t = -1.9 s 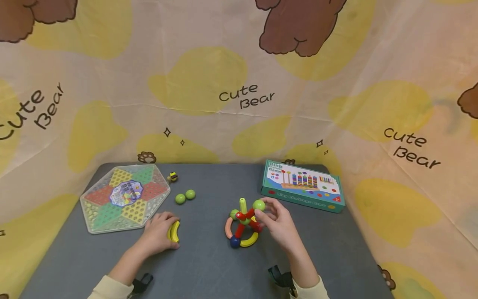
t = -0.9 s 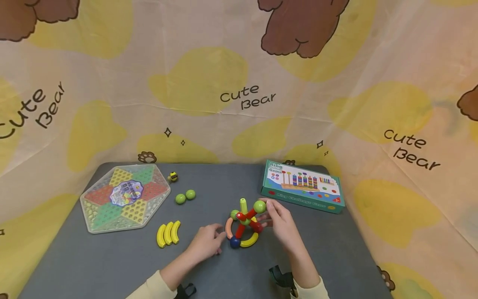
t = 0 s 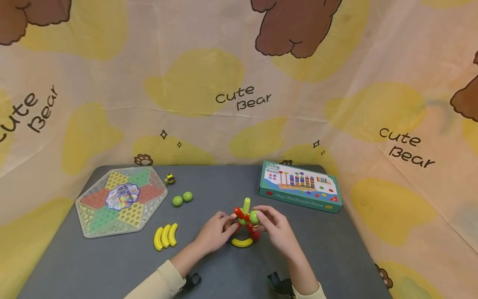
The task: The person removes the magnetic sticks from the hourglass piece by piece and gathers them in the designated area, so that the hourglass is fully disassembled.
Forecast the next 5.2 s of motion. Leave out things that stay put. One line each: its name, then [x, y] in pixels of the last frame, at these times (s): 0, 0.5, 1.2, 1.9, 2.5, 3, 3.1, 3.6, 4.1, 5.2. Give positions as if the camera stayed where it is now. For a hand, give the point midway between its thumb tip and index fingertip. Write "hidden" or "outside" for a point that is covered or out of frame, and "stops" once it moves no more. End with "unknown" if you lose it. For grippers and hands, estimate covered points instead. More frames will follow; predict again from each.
magnetic stick-and-ball hourglass: [243, 228] [241, 228] [248, 220] [242, 226] [240, 225] [238, 225] stops
green magnetic ball: [254, 217] [252, 218] [251, 215] hidden hidden [229, 208] [229, 208] [227, 208] [207, 187] [198, 196]
red magnetic stick: [239, 213] [240, 210] [238, 206] [234, 199] stops
red magnetic stick: [247, 218] hidden hidden hidden hidden hidden hidden [234, 211] [230, 212] [229, 212]
left hand: [234, 224] [233, 223] [257, 223] [237, 214] [231, 211] [230, 209] [230, 209] [229, 208] [212, 188] [199, 194]
right hand: [252, 212] [256, 208] [247, 219] [248, 221] stops

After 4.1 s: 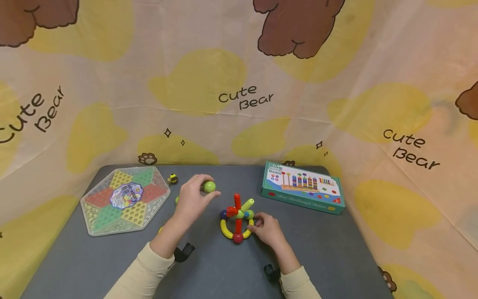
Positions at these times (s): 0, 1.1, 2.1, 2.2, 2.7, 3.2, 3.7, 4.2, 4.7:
green magnetic ball: [209, 187] [201, 196] stops
light green magnetic stick: [247, 205] [247, 205] [247, 206] [247, 207] [246, 209] [246, 210] [248, 210] [254, 208] [267, 215]
left hand: [214, 188] [201, 194] [222, 223] [221, 224] [221, 225] [221, 226] [221, 226] [221, 226] [220, 222]
right hand: [248, 223] [248, 224] [249, 222] [250, 218] [255, 203] [240, 211] [242, 211] [249, 207] [263, 213]

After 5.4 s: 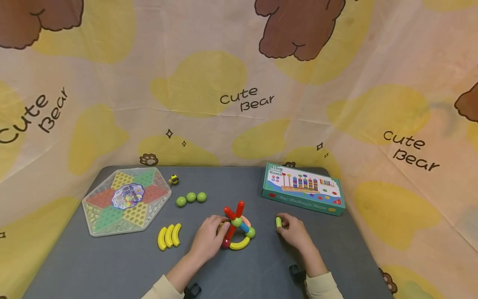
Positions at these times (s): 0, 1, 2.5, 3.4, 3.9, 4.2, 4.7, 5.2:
red magnetic stick: [240, 209] [242, 212] [246, 209] [267, 212] [284, 220] [285, 222] stops
red magnetic stick: [230, 214] [231, 213] [232, 211] [235, 211] [237, 214] [238, 214] stops
red magnetic stick: hidden hidden hidden [241, 223] [242, 229] stops
left hand: [226, 224] [228, 234] [225, 235] [220, 228] [218, 227] [219, 229] stops
right hand: [275, 223] [256, 208] [243, 207] [263, 211] [281, 220] [282, 223] [279, 225] [282, 219]

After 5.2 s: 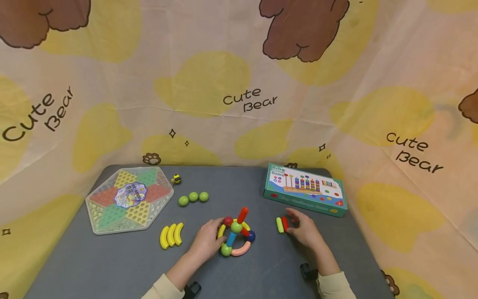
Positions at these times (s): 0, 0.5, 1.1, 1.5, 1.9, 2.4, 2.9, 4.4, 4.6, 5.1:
red magnetic stick: [242, 216] [246, 218] [248, 217] [247, 217] [250, 214] [267, 212] [282, 213] [290, 221] stops
left hand: [222, 230] [223, 234] [228, 235] [231, 244] [231, 244] [231, 243] [231, 244] [232, 238] [238, 231] [244, 234]
right hand: [284, 220] [260, 214] [239, 216] [238, 219] [243, 214] [260, 208] [278, 213] [284, 220] [271, 226] [249, 245]

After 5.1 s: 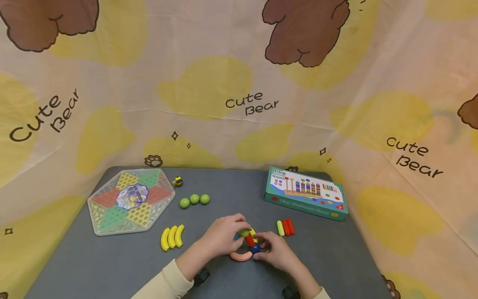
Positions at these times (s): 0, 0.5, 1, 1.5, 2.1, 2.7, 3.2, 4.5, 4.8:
green magnetic ball: [243, 233] [245, 232] [239, 217] [233, 201] [219, 191] [215, 199] stops
left hand: [245, 237] [246, 236] [242, 226] [235, 203] [218, 193] [215, 200] [218, 196] [232, 247] [232, 248]

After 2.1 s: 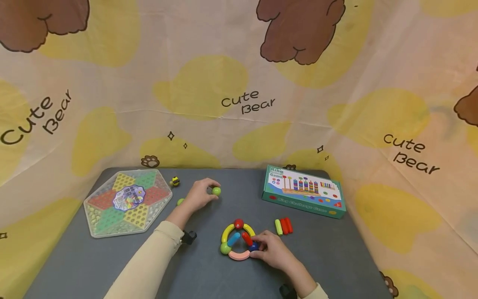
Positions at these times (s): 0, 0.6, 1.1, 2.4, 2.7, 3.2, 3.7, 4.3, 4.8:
green magnetic ball: [217, 191] [213, 199] stops
red magnetic stick: [247, 238] [247, 238] [247, 238] [247, 239] [248, 239] [252, 235] [256, 225] [285, 216] [295, 218]
left hand: [216, 193] [213, 200] [215, 196] [230, 247] [230, 248] [229, 248] [228, 247] [224, 239] [224, 239]
right hand: [247, 249] [247, 249] [247, 249] [247, 242] [243, 243] [246, 240] [251, 228] [282, 217] [292, 218]

